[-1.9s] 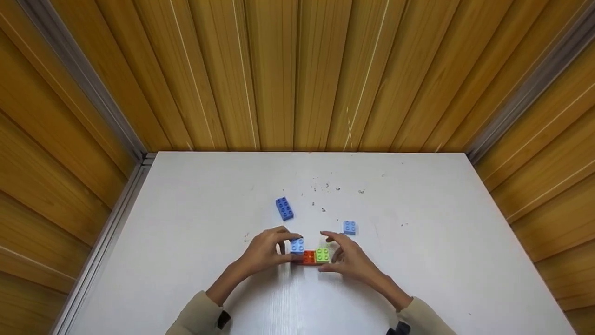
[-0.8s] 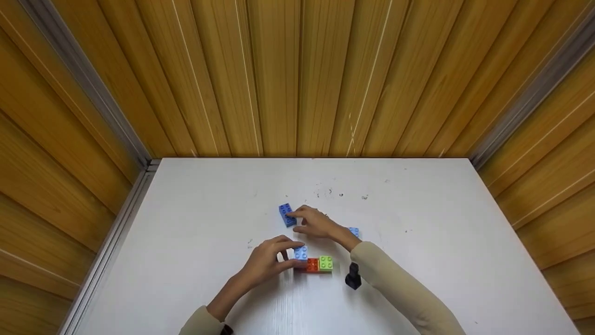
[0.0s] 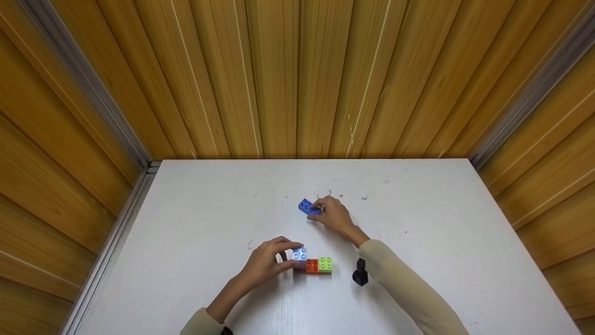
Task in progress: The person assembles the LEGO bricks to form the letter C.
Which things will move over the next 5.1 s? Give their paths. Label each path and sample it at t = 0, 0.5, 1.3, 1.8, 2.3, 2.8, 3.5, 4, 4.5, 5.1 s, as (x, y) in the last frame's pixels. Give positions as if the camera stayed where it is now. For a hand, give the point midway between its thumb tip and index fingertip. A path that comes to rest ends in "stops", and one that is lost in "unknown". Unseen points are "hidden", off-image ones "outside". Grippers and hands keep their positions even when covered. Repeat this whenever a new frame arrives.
multicolored LEGO brick assembly: (309, 263) (308, 260) (296, 248) stops
long dark blue LEGO brick: (310, 208) (319, 211) (317, 223) (307, 232) (302, 234) stops
left hand: (306, 258) (305, 255) (292, 241) stops
right hand: (315, 216) (326, 216) (324, 225) (313, 235) (308, 238) (306, 239) (308, 241) (308, 239) (340, 230) (359, 237)

